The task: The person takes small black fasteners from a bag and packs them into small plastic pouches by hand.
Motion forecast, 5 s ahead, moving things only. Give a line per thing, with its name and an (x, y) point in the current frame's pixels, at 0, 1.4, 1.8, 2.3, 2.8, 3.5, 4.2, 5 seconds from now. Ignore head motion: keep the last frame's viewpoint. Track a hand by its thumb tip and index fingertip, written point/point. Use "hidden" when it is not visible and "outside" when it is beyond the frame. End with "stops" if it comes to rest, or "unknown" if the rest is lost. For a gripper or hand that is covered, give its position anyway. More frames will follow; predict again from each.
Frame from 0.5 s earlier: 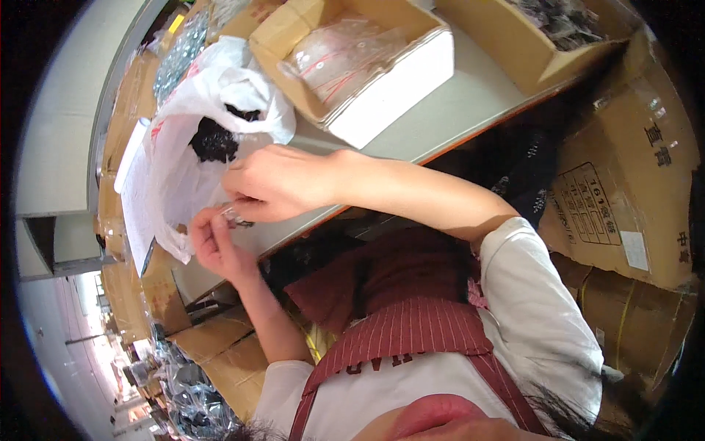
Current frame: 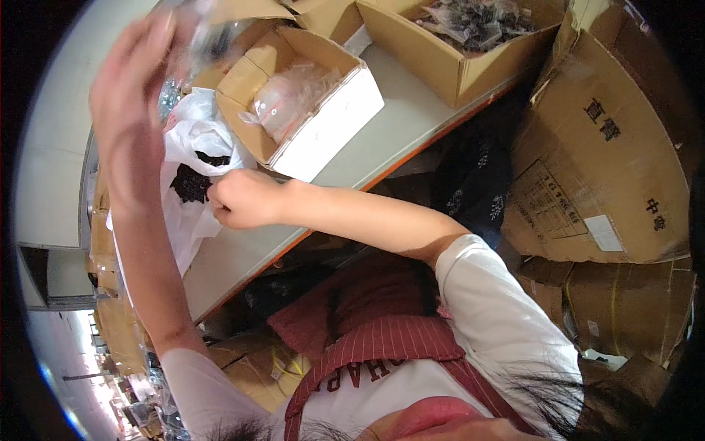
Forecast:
left hand: (156, 24)/(175, 13) (453, 201)/(462, 163) (480, 200)/(488, 159) (386, 359)/(452, 251) (418, 380)/(492, 207) (405, 416)/(471, 242) (412, 188)/(414, 133) (293, 61)/(303, 61)
right hand: (223, 215)/(228, 210) (229, 222)/(216, 163) (225, 228)/(206, 162) (230, 233)/(211, 159) (237, 230)/(215, 157) (235, 234)/(208, 159) (232, 227)/(205, 180) (246, 216)/(237, 206)

